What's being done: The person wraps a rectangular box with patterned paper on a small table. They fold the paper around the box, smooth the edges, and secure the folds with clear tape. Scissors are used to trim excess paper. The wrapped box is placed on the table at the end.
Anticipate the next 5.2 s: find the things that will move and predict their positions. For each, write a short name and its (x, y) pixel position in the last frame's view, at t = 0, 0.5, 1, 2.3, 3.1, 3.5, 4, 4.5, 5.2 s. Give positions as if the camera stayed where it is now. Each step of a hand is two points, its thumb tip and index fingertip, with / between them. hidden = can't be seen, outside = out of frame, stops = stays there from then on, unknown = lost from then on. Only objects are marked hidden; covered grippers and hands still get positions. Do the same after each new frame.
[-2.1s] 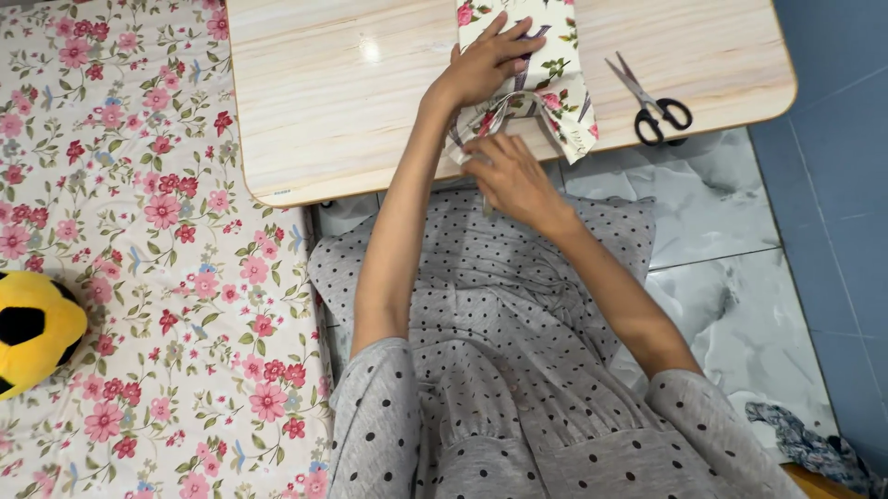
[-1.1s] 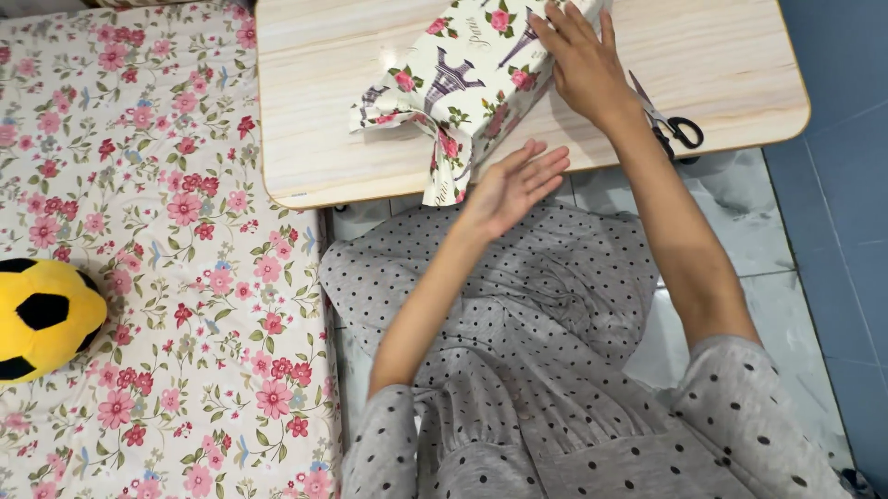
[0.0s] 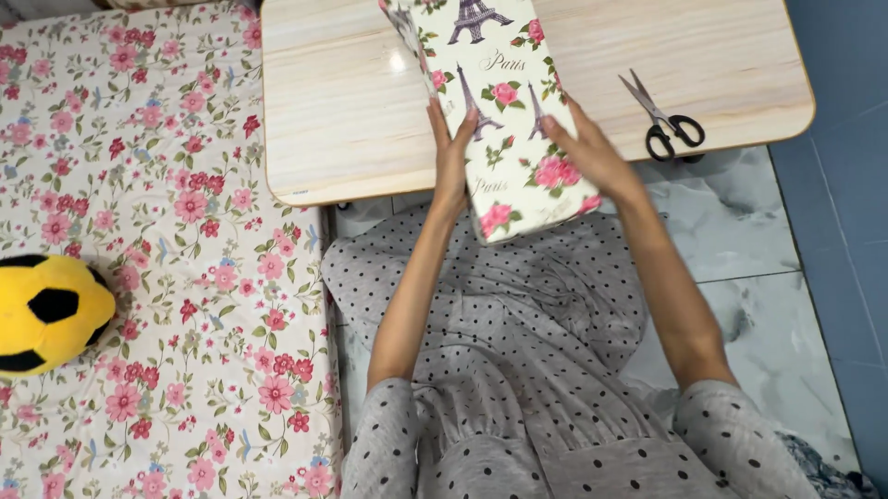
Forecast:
box wrapped in Paris and rose patterned paper: (502, 104) (509, 110) (497, 114) (519, 112) (528, 114) (539, 115) (541, 114) (536, 126) (526, 129)
left hand: (471, 113)/(430, 100) (445, 146)/(420, 109) (469, 143)/(437, 105) (492, 136)/(467, 95) (503, 147)/(475, 103) (518, 163)/(490, 115) (520, 165)/(492, 118) (508, 164)/(483, 115) (493, 160)/(473, 111)
right hand: (543, 120)/(551, 92) (562, 157)/(583, 113) (565, 144)/(562, 119) (518, 276)/(506, 227) (517, 178)/(510, 128) (518, 110)/(524, 46) (533, 38)/outside (538, 104)/(541, 48) (523, 182)/(515, 132)

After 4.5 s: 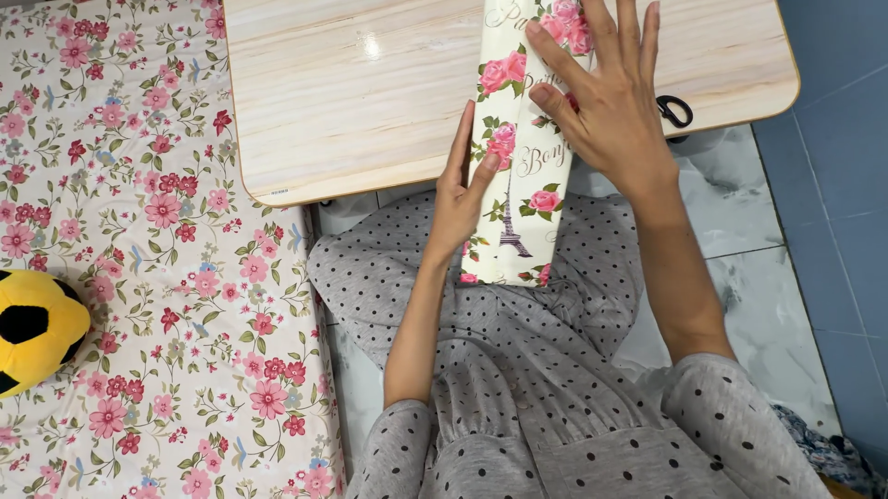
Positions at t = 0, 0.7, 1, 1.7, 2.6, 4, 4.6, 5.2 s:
box wrapped in Paris and rose patterned paper: (524, 114) (514, 117) (508, 116) (497, 118) (466, 70) (535, 65) (508, 58) (492, 72)
left hand: (497, 155)/(469, 104) (481, 151)/(459, 99) (491, 174)/(449, 93) (446, 214)/(430, 162) (461, 154)/(421, 113) (540, 136)/(527, 94) (419, 111)/(414, 78) (413, 118)/(415, 76)
right hand: (526, 91)/(528, 31) (513, 173)/(503, 121) (508, 150)/(497, 102) (510, 110)/(510, 55) (491, 209)/(492, 123) (558, 69)/outside (591, 73)/(576, 15) (564, 109)/(557, 46)

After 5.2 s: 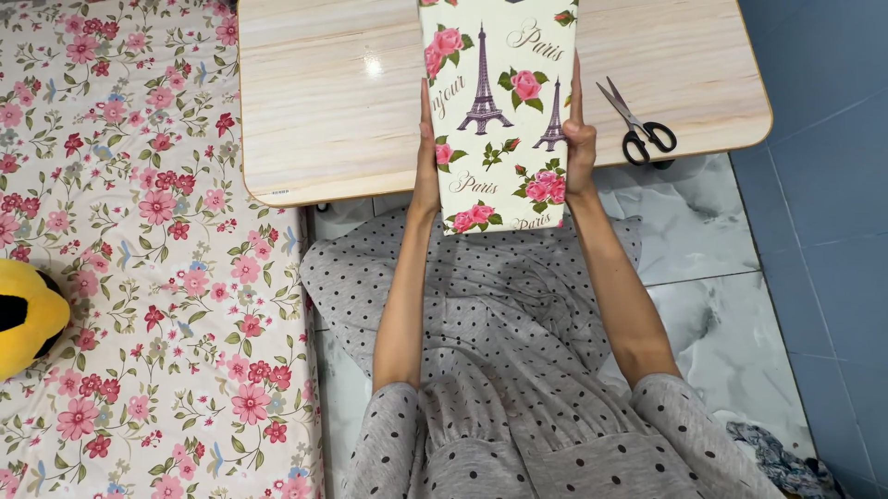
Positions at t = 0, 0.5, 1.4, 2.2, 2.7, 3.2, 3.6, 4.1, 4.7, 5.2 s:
left hand: (421, 125)/(425, 85) (422, 130)/(423, 88) (426, 128)/(426, 97) (430, 127)/(426, 108) (433, 133)/(433, 114) (446, 126)/(430, 105) (473, 111)/(442, 70) (460, 112)/(441, 81) (481, 121)/(450, 79) (483, 123)/(453, 80)
right hand: (567, 126)/(562, 65) (565, 127)/(568, 65) (550, 109)/(549, 69) (557, 83)/(555, 72) (521, 109)/(555, 65) (531, 113)/(550, 75) (545, 114)/(545, 89) (563, 78)/(551, 55) (535, 84)/(542, 47) (538, 82)/(544, 45)

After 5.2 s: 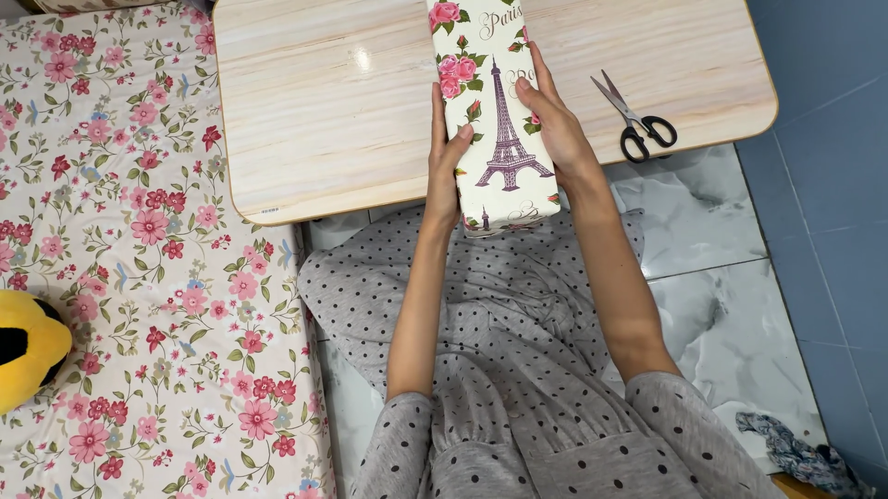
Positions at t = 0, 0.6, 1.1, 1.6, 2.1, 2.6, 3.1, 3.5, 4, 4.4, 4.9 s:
box wrapped in Paris and rose patterned paper: (491, 86) (506, 82) (514, 82) (492, 84) (490, 85) (487, 82) (491, 91) (505, 130) (553, 190) (520, 204) (511, 226)
left hand: (468, 126)/(436, 83) (443, 121)/(436, 89) (479, 127)/(452, 102) (466, 124)/(431, 92) (462, 125)/(429, 93) (436, 139)/(414, 101) (440, 163)/(425, 106) (424, 152)/(422, 117) (421, 184)/(425, 141) (445, 198)/(470, 181) (470, 218)/(459, 169)
right hand: (522, 81)/(527, 42) (551, 69)/(553, 36) (590, 64)/(572, 37) (542, 78)/(522, 71) (538, 79)/(522, 74) (549, 110)/(568, 59) (543, 171)/(550, 120) (557, 212)/(623, 122) (537, 290)/(542, 157) (552, 266)/(599, 145) (547, 277)/(577, 202)

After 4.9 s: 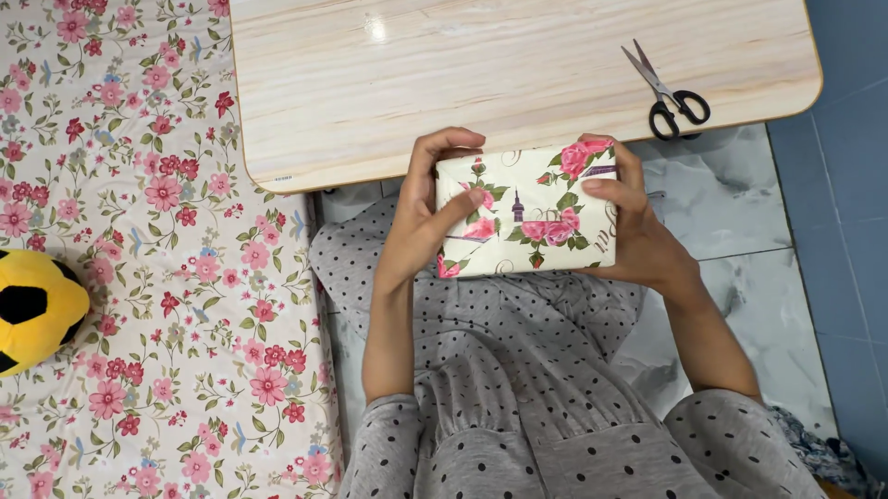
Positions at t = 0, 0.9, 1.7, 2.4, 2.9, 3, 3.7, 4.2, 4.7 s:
box wrapped in Paris and rose patterned paper: (526, 209) (539, 214) (529, 213) (509, 168) (557, 144) (558, 145) (563, 146) (549, 171) (504, 123)
left hand: (484, 199)/(474, 146) (557, 257)/(531, 164) (567, 276)/(535, 170) (624, 224)/(596, 113) (509, 186)/(505, 136) (512, 189)/(506, 140) (520, 181)/(493, 156) (483, 142)/(444, 59) (369, 123)/(395, 93)
right hand: (561, 264)/(598, 185) (550, 270)/(593, 190) (543, 273)/(617, 165) (539, 231)/(622, 113) (570, 204)/(630, 116) (571, 205)/(631, 120) (594, 184)/(633, 131) (601, 103)/(630, 29) (578, 285)/(563, 273)

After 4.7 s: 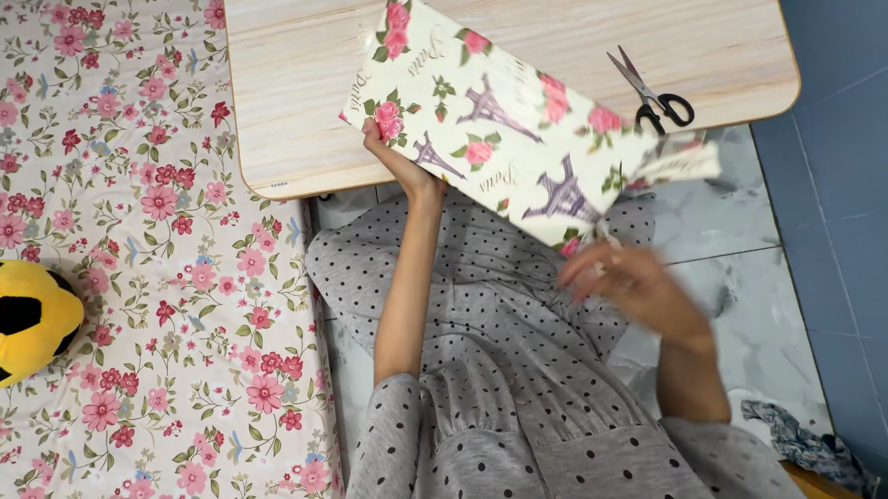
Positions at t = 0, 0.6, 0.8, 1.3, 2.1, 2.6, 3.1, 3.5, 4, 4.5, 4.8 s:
box wrapped in Paris and rose patterned paper: (497, 125) (512, 87) (500, 75) (499, 77) (490, 41) (491, 39) (491, 39) (501, 41) stops
black-handled scissors: (649, 97) (649, 97) (649, 97) (649, 97) (649, 97) (649, 97) (649, 97) (649, 97) (649, 97) (653, 82) (631, 85)
left hand: (366, 127)/(391, 98) (427, 217)/(425, 187) (462, 217)/(441, 209) (450, 138)/(418, 102) (448, 87)/(424, 66) (473, 108)/(444, 63) (485, 114)/(467, 73) (402, 107)/(414, 67) (418, 113)/(431, 77) (398, 98)/(390, 77) (405, 110)/(400, 91)
right hand: (572, 280)/(558, 269) (537, 141)/(589, 98) (551, 92)/(575, 27) (550, 37)/(531, 49) outside/(523, 8) (523, 106)/(544, 53) (512, 114)/(527, 64) (602, 72)/(575, 45) (583, 91)/(550, 72) (620, 105)/(658, 73) (622, 102)/(635, 74)

